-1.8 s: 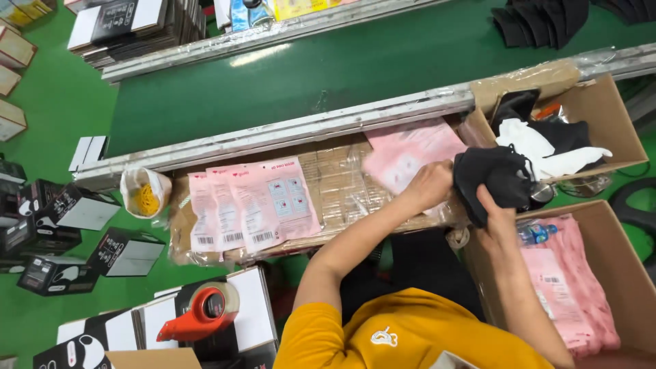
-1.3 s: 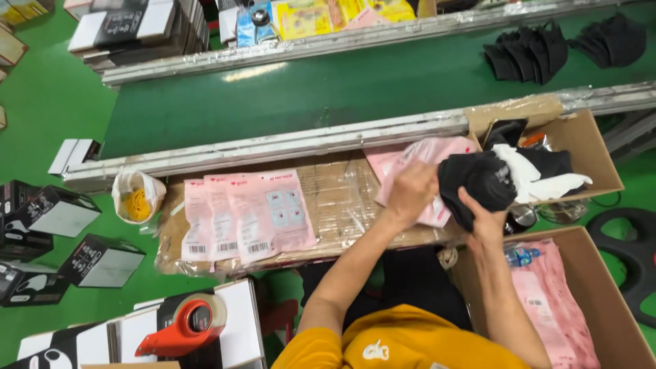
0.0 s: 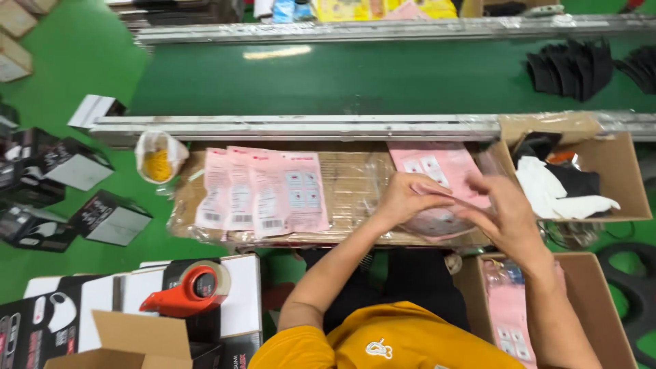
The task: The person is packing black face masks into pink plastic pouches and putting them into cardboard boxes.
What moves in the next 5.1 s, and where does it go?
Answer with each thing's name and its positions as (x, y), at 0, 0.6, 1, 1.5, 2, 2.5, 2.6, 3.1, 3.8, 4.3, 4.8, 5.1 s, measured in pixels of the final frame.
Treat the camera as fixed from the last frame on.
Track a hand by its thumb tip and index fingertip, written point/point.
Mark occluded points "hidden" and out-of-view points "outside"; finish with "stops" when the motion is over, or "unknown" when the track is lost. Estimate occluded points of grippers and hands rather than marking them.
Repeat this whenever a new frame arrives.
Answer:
stack of black face masks: (570, 70) (570, 70) (570, 70) (570, 70) (430, 78) (388, 193) (387, 200) (391, 195) (383, 181) (405, 180) (383, 204) (392, 204)
pink plastic mask pouch: (443, 210) (401, 203) (319, 183) (299, 176) (306, 177) stops
left hand: (447, 204)/(448, 191) (388, 173)/(392, 178) (324, 163)/(298, 146) (325, 190)/(315, 174) (390, 181)/(341, 126) (393, 218)/(363, 161) (390, 217)/(358, 167) (394, 227)/(365, 169) (379, 196)/(343, 165) (341, 190)/(359, 175) (385, 215)/(374, 196) (386, 216)/(380, 192)
right hand: (464, 209)/(474, 182) (439, 191)/(451, 199) (337, 197)/(341, 164) (411, 81)/(451, 21) (438, 96)/(425, 71) (398, 216)/(404, 153) (393, 214)/(411, 155) (397, 206)/(402, 171) (403, 183)/(403, 169) (425, 167)/(426, 158) (403, 205)/(422, 161) (388, 216)/(392, 176)

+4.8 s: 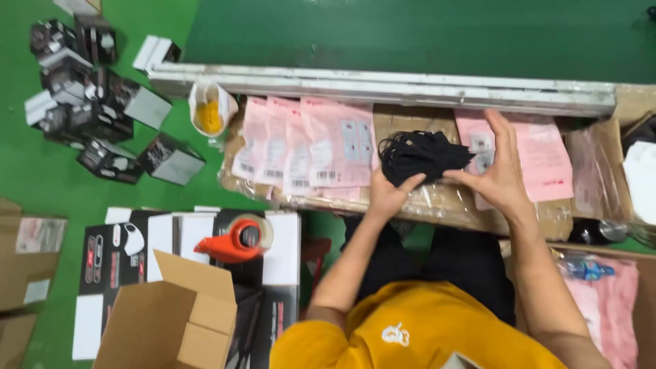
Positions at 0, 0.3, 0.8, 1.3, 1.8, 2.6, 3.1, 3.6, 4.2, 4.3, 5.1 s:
stack of black face masks: (423, 157) (434, 157) (455, 175) outside (618, 138) (539, 178) (555, 153) (537, 145) hidden hidden hidden
pink plastic mask pouch: (525, 156) (525, 156) (525, 156) (518, 112) (559, 110) (527, 226) (485, 176) (491, 145) (479, 185) (480, 169) (454, 171)
left hand: (424, 170)/(415, 146) (425, 170)/(422, 142) (437, 189)/(436, 178) (532, 133)/(530, 127) (558, 117)/(564, 107) (538, 147)/(535, 123) (519, 152)/(512, 88) (518, 155)/(515, 112) (497, 186)/(502, 162) (495, 176)/(494, 158) (450, 137)/(458, 137)
right hand: (447, 162)/(483, 110) (427, 169)/(441, 124) (448, 183)/(474, 121) outside (600, 143)/(622, 126) (565, 186)/(555, 155) (544, 171)/(567, 152) (537, 165)/(544, 149) (516, 193)/(508, 168) (514, 183)/(505, 165) (489, 174)/(546, 128)

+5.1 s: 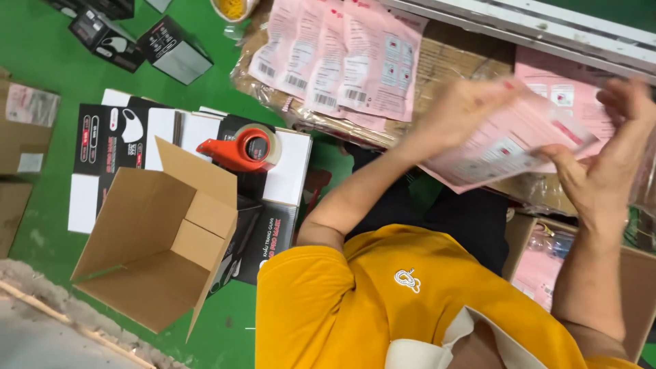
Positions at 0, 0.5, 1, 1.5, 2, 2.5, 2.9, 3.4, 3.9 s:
stack of black face masks: outside outside outside (507, 105) (504, 96) (567, 87) (494, 92) (498, 106) outside
pink plastic mask pouch: (502, 138) (382, 70) (392, 76) (410, 70) stops
pink plastic mask pouch: (564, 90) (564, 90) (564, 90) (564, 90) (564, 90) (564, 90) (564, 90) (564, 90) (573, 103)
left hand: (513, 97)/(516, 102) (421, 87)/(415, 58) (456, 87)/(451, 46) (465, 146)/(469, 67) (463, 126)/(460, 66) (419, 95)/(422, 77) (422, 118)/(448, 91) (454, 130)/(469, 85) (561, 113)/(578, 96)
right hand: (539, 146)/(620, 104) (439, 45)/(460, 18) outside (467, 143)/(503, 82) (475, 129)/(493, 92) (548, 102)/(553, 84) (496, 101)/(504, 84) (465, 120)/(489, 79) (593, 162)/(625, 147)

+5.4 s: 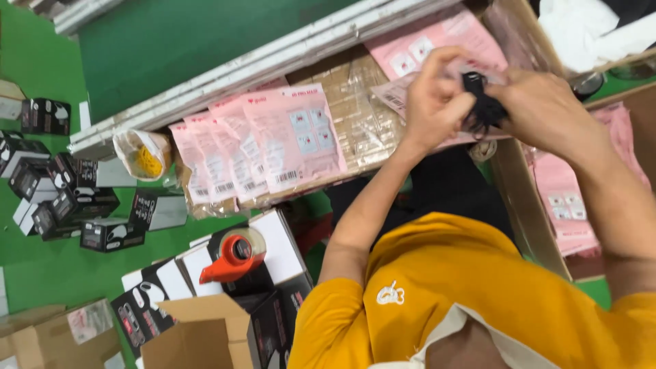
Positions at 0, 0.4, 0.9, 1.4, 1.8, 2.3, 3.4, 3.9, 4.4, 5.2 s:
stack of black face masks: (482, 105) (472, 93) hidden hidden hidden hidden hidden hidden hidden hidden
pink plastic mask pouch: (294, 136) (294, 136) (294, 136) (294, 136) (294, 136) (294, 136) (327, 103) (276, 121) hidden hidden
pink plastic mask pouch: (436, 97) (445, 135) (448, 126) (435, 137) (410, 138) (331, 116) (350, 117) (300, 117) outside (217, 343)
pink plastic mask pouch: (234, 164) (234, 164) (234, 164) (234, 164) (234, 164) (234, 164) (234, 164) (234, 164) (234, 164) (268, 131)
left hand: (461, 95)/(459, 52) (462, 126)/(460, 68) (455, 110)/(452, 94) (446, 124)/(440, 108) (435, 124)/(428, 120) (283, 110)/(243, 114) (361, 162)/(280, 129) (318, 155)/(238, 146) outside/(161, 363) (180, 319)/(165, 331)
right hand: (501, 114)/(493, 89) (494, 121)/(483, 89) (477, 126)/(468, 112) (480, 117)/(468, 104) (454, 117)/(462, 112) (342, 129)/(351, 99) (371, 133)/(364, 89) (336, 119)/(340, 74) (289, 249)/(260, 219) (304, 187)/(288, 120)

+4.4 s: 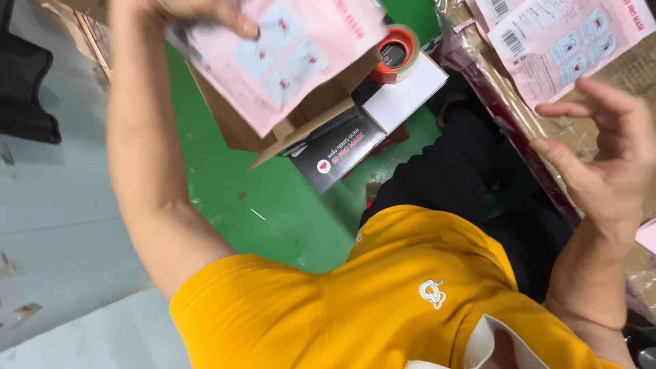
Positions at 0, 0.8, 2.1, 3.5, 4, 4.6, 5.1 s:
stack of black face masks: hidden hidden hidden outside outside (640, 138) outside
pink plastic mask pouch: (282, 53) (310, 83) hidden hidden hidden hidden hidden
pink plastic mask pouch: (569, 43) (645, 8) hidden hidden (352, 79) stops
left hand: (254, 44)/(263, 28) (319, 24)/(296, 11) unknown
right hand: (535, 135)/(588, 83) (529, 99)/(652, 37) outside outside (632, 182)/outside (616, 158)/(642, 148) outside

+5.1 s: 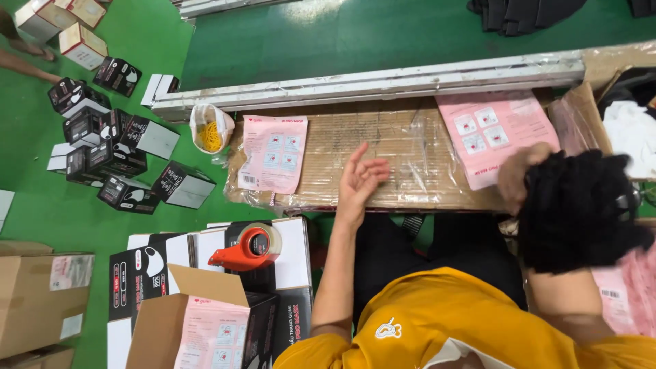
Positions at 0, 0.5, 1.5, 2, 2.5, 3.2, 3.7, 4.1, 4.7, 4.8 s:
stack of black face masks: (579, 210) (414, 150) (470, 166) (530, 169) (600, 172) (511, 131) (499, 167) (482, 159) hidden hidden
pink plastic mask pouch: (496, 133) (496, 133) (496, 133) (493, 117) (499, 111) (503, 116) (510, 174) (474, 165) (437, 174) (434, 179)
left hand: (379, 176)/(367, 143) (363, 170)/(407, 144) (459, 169)/(460, 151) (501, 140)/(504, 134) (494, 134)/(497, 134) (500, 131)/(497, 80) (484, 186)/(477, 97) (463, 169)/(462, 146) (465, 156)/(465, 145) (464, 156)/(463, 146)
right hand: (476, 162)/(474, 137) (433, 139)/(437, 124) (465, 180)/(464, 155) unknown

